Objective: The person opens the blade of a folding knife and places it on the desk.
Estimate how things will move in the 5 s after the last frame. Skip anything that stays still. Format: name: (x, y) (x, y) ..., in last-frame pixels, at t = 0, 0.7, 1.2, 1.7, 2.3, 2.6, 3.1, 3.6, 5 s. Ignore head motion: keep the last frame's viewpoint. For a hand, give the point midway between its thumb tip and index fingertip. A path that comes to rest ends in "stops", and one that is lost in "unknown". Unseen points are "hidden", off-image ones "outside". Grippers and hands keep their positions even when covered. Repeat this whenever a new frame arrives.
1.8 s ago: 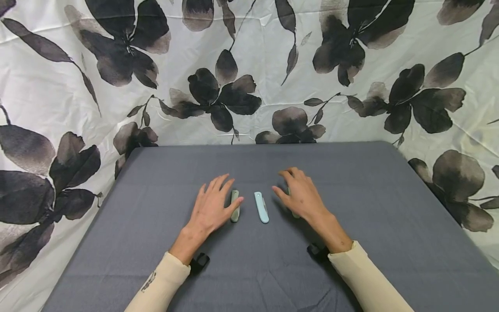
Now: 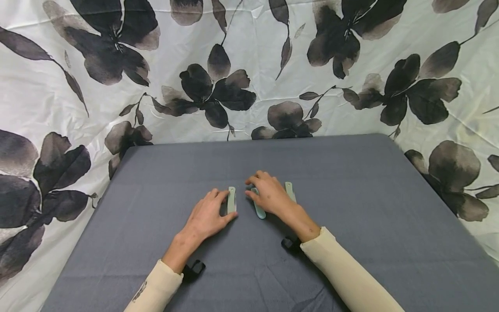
pale green folding knife: (232, 201) (232, 201) (232, 201) (231, 202) (230, 195) (230, 190) (229, 190) (226, 193) (221, 189)
left hand: (239, 203) (237, 207) (236, 210) (236, 209) (236, 202) (236, 197) (235, 193) (231, 191) (225, 188)
right hand: (251, 189) (243, 190) (240, 190) (238, 190) (237, 184) (237, 181) (237, 182) (234, 186) (235, 189)

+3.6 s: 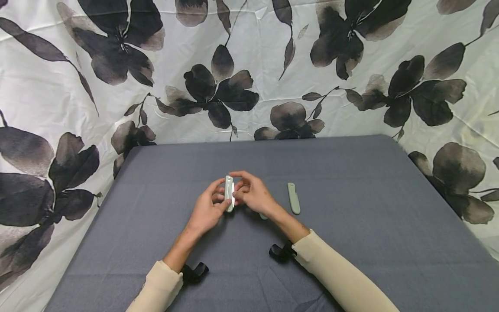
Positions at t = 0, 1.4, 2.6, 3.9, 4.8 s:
left hand: (234, 190) (229, 187) (229, 191) (229, 196) (229, 200)
right hand: (237, 185) (238, 188) (245, 192) (248, 191) (249, 191)

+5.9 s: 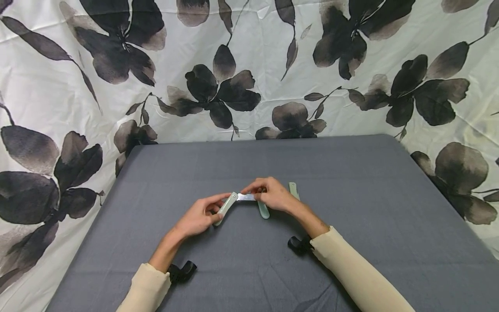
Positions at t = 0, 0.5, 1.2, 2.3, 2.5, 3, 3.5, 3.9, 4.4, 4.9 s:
pale green folding knife: (229, 203) (230, 203) (231, 206) (232, 209) (232, 210) (234, 213) (235, 206) stops
left hand: (233, 205) (232, 206) (233, 209) (233, 212) (233, 213) (232, 216) (237, 211) (240, 212) (240, 212) (242, 215)
right hand: (253, 194) (253, 195) (254, 195) (256, 197) (256, 198) (256, 200) (253, 183) (252, 174) (251, 175) (248, 177)

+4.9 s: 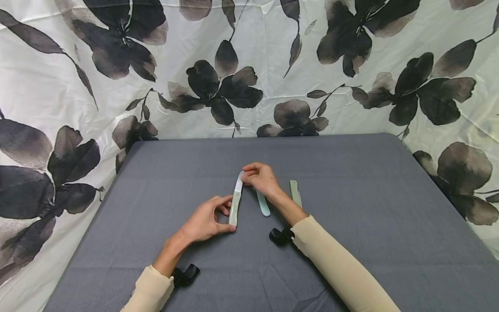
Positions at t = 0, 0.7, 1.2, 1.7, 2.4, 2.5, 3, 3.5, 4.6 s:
light blue folding knife: (263, 202) (263, 202) (263, 202) (263, 202) (260, 200) (260, 200) (259, 202) (259, 201) (254, 189)
left hand: (241, 213) (239, 214) (239, 211) (251, 206) (263, 212) (264, 213) (265, 212) (264, 208) (259, 190)
right hand: (248, 175) (243, 180) (245, 180) (259, 184) (264, 189) (264, 190) (266, 192) (265, 189) (261, 181)

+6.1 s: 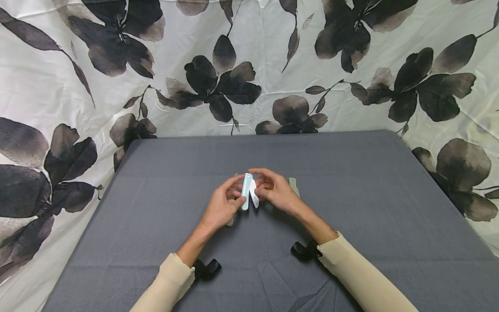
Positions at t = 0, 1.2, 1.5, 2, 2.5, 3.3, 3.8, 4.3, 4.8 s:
light blue folding knife: (246, 191) (245, 190) (245, 191) (244, 192) (244, 193) (245, 196) (246, 199) (247, 202) (247, 203)
left hand: (252, 187) (250, 187) (250, 189) (249, 191) (249, 192) (250, 195) (250, 200) (250, 205) (249, 205)
right hand: (258, 181) (260, 186) (261, 189) (262, 189) (263, 190) (266, 190) (267, 193) stops

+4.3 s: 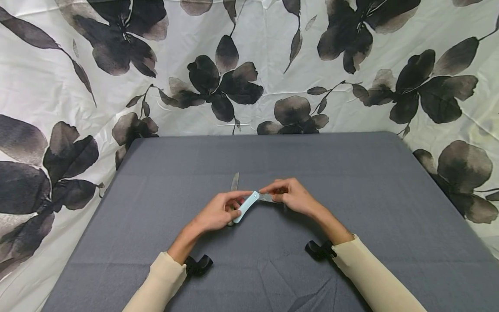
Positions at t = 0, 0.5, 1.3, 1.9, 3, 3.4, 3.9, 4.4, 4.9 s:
left hand: (253, 203) (252, 204) (252, 208) (252, 212) (262, 210) (266, 207) (265, 207) (265, 207) (269, 201)
right hand: (271, 195) (271, 194) (271, 197) (270, 199) (272, 171) (271, 169) (267, 173) (268, 174) (285, 172)

